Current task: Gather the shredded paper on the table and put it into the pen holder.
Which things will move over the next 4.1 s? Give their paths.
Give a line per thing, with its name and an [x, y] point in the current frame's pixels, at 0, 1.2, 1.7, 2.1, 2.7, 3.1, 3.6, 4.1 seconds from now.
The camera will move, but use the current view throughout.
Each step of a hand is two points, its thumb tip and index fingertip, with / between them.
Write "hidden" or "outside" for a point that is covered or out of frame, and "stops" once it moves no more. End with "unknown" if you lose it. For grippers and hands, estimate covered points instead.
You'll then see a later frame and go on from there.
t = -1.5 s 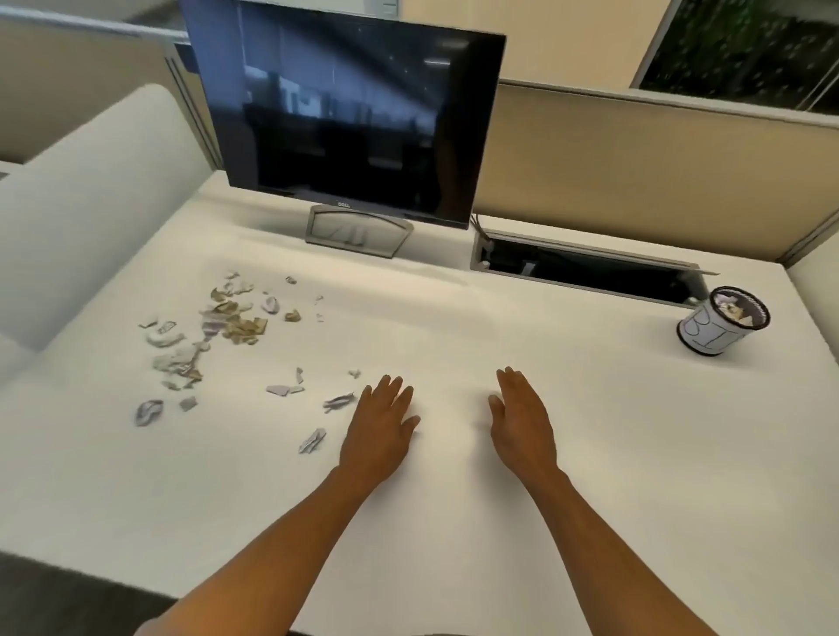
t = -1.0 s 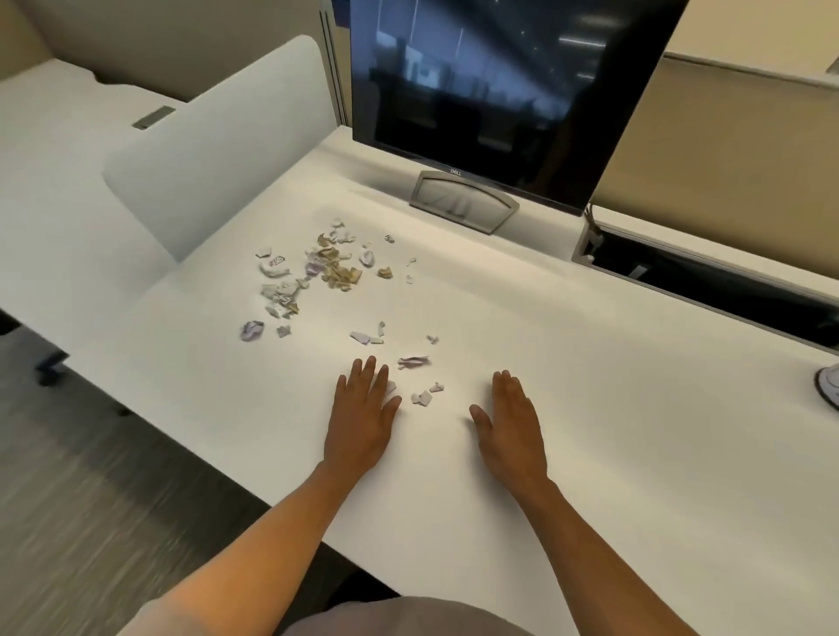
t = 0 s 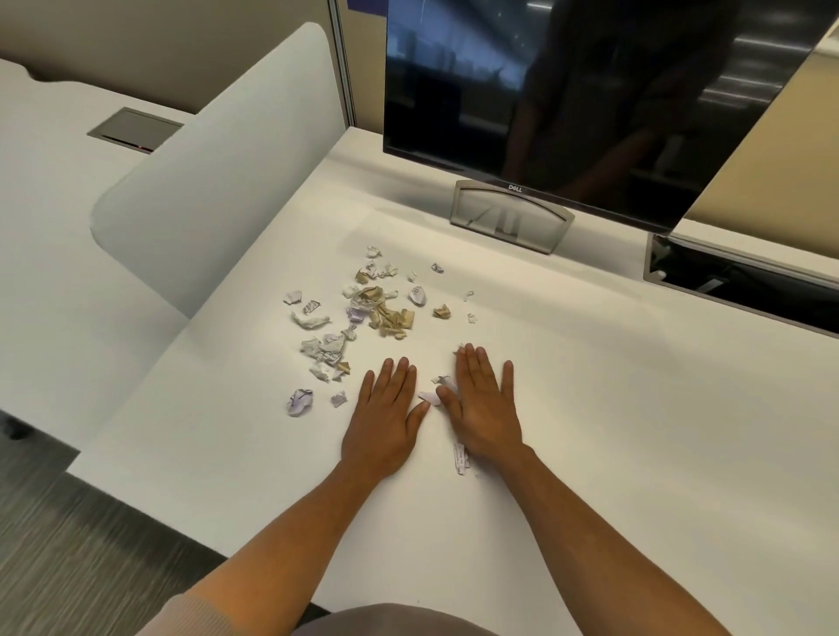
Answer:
bunch of white paper scraps: [325, 355] [325, 355] [325, 355] [351, 351] [364, 376] [369, 378] [387, 375] [400, 380]
small bunch of white paper scraps: [442, 392] [426, 382] [436, 383] [431, 387] [430, 378] [427, 380] [405, 376] [413, 380]
left hand: [423, 402]/[410, 364] [343, 365]/[308, 342] [325, 308]/[303, 288] [347, 320]/[348, 306] [360, 384]/[343, 336] [365, 422]/[351, 351] [394, 395]/[385, 359] [399, 397]/[403, 366]
right hand: [442, 387]/[463, 348] [423, 355]/[451, 321] [438, 304]/[465, 280] [422, 334]/[434, 305] [424, 388]/[447, 343] [411, 410]/[434, 361] [393, 395]/[404, 365] [420, 386]/[415, 388]

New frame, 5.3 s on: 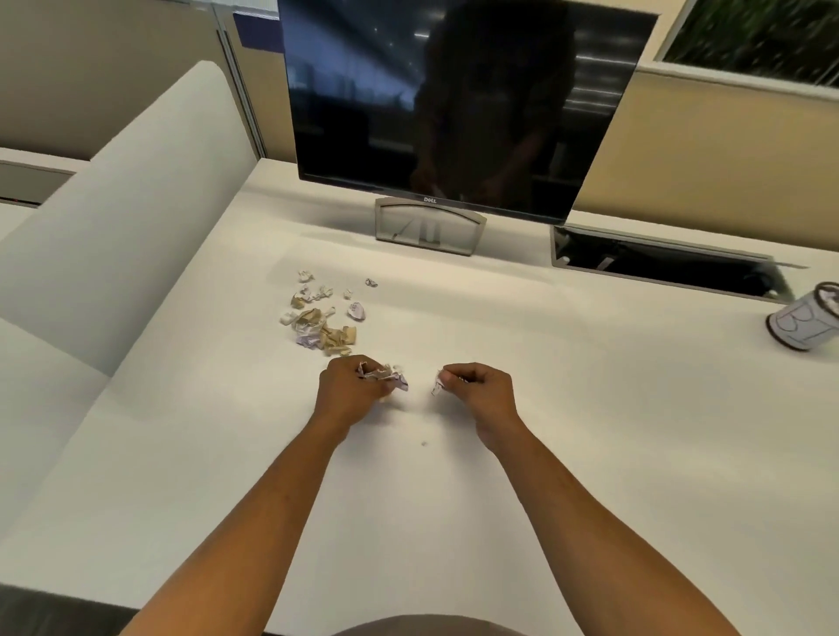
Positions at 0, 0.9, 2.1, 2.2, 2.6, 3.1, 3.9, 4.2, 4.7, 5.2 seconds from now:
bunch of white paper scraps: [383, 376] [662, 368] outside outside outside outside outside outside hidden hidden
small bunch of white paper scraps: [439, 383] [733, 386] outside outside outside outside outside outside hidden hidden
left hand: [396, 387]/[387, 384] [666, 379]/[665, 379] outside outside/[838, 302] outside [831, 284]/outside [822, 291]/[827, 287] stops
right hand: [440, 381]/[442, 377] [742, 383]/[744, 379] outside outside outside outside outside outside outside [828, 307]/[819, 303]

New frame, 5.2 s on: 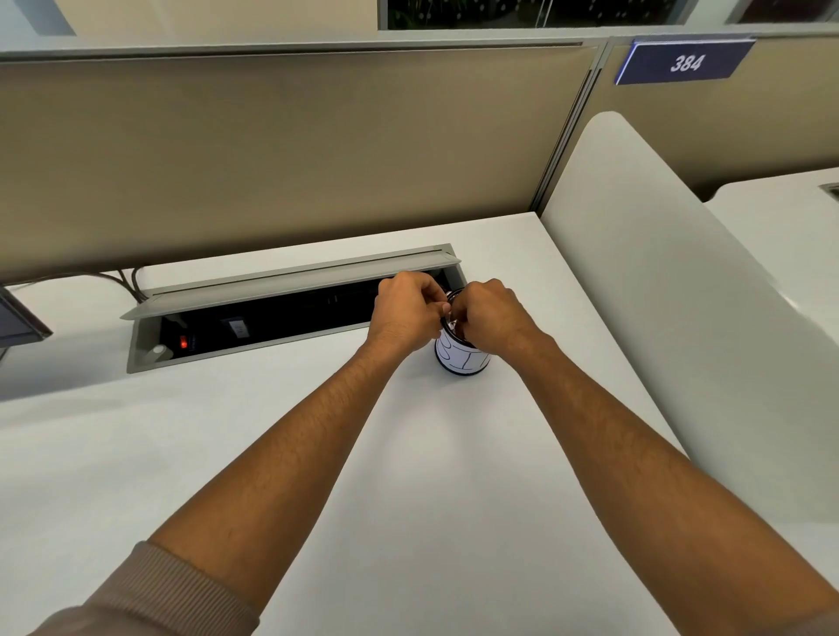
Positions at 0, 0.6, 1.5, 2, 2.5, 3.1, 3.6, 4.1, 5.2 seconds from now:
left hand: [446, 306]/[446, 305] [446, 303]/[446, 306] [310, 407]/[320, 407] outside/[30, 605] outside outside outside outside outside
right hand: [457, 324]/[453, 318] [458, 319]/[458, 309] [412, 391]/[403, 377] [135, 562]/[156, 504] outside outside outside outside outside

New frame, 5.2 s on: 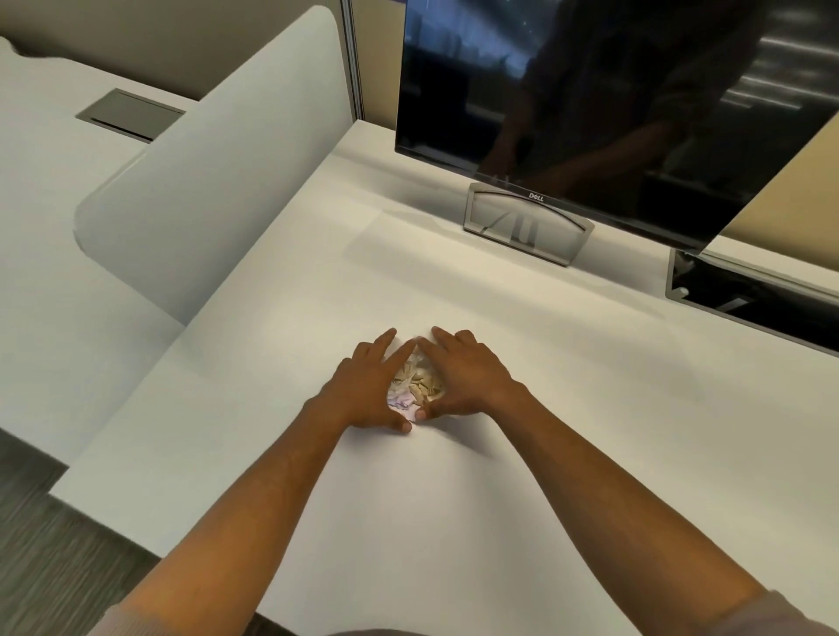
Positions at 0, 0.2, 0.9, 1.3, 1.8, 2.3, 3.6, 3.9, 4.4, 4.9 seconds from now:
bunch of tan and white paper scraps: [421, 386] [419, 385] [427, 385] [449, 377] [571, 391] [829, 467] outside outside outside outside
bunch of white and lilac paper scraps: [402, 393] [406, 389] [417, 385] [412, 375] [487, 373] [711, 417] hidden outside outside outside
left hand: [411, 427]/[411, 337] [415, 415]/[412, 344] [397, 387]/[411, 388] [411, 383]/[413, 375] [491, 391]/[493, 382] [704, 440]/[714, 428] outside outside outside outside
right hand: [417, 414]/[420, 336] [411, 410]/[413, 352] [445, 386]/[438, 392] [443, 380]/[447, 386] [563, 398]/[560, 391] [811, 469]/[809, 458] outside outside outside outside

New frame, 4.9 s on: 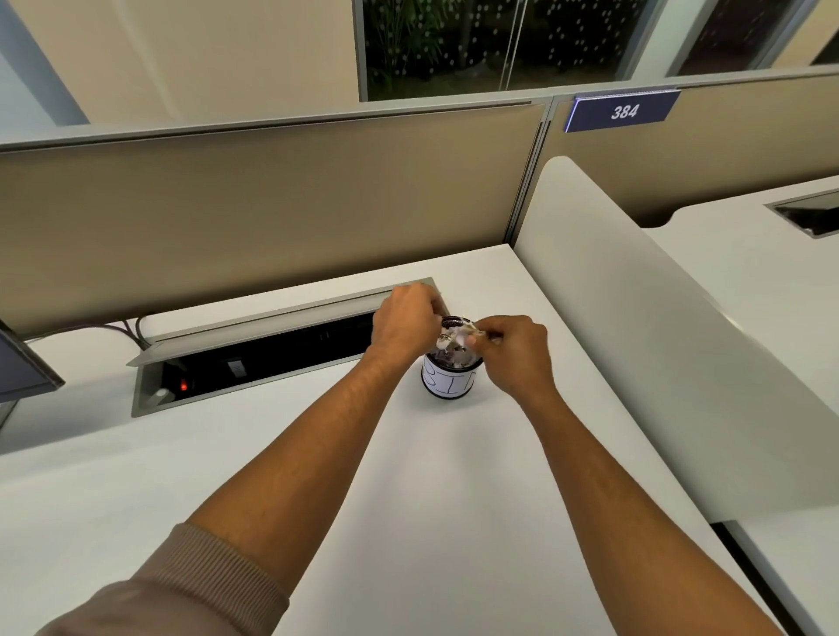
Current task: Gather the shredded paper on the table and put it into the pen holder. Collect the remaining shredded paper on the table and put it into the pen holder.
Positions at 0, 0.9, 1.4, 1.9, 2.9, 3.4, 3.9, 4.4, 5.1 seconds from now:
bunch of tan and white paper scraps: [465, 334] [448, 346] [437, 353] [443, 351] [411, 403] hidden hidden hidden hidden
left hand: [432, 313]/[442, 312] [431, 335]/[435, 334] [432, 332]/[434, 330] [433, 328]/[435, 330] [92, 606]/[108, 566] outside outside outside outside
right hand: [464, 335]/[467, 335] [458, 341]/[445, 323] [438, 353]/[443, 337] [459, 344]/[449, 329] [187, 564]/[193, 534] outside outside outside outside

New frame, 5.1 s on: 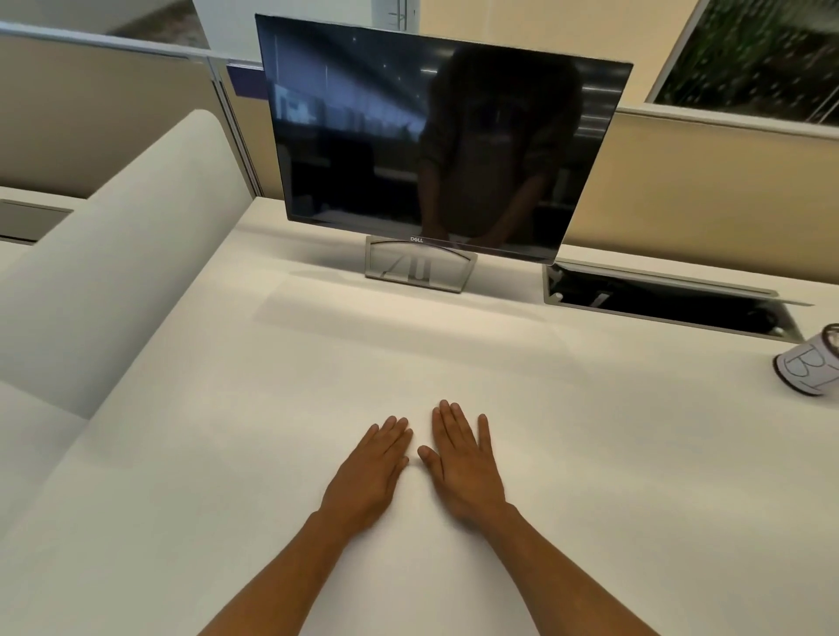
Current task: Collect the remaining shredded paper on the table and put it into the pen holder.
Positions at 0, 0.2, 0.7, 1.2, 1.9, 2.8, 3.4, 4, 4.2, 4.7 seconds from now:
few tiny paper bits: [364, 386] [364, 386] [364, 386] hidden hidden [461, 475] [474, 476] [482, 478] [483, 480] [487, 487]
left hand: [407, 455]/[408, 427] [398, 454]/[401, 430] [402, 463]/[358, 423] [381, 476]/[411, 447] [371, 482]/[393, 479] [404, 445]/[415, 433] [406, 489]/[374, 466] [395, 458]/[397, 444] [395, 453]/[399, 454] [423, 462]/[425, 466]
right hand: [426, 446]/[437, 406] [429, 448]/[439, 407] [429, 449]/[440, 409] [481, 419]/[460, 409] [507, 438]/[448, 444] [468, 457]/[439, 453] [476, 456]/[446, 453] [486, 457]/[458, 453] [485, 457]/[457, 454] [494, 464]/[465, 459]

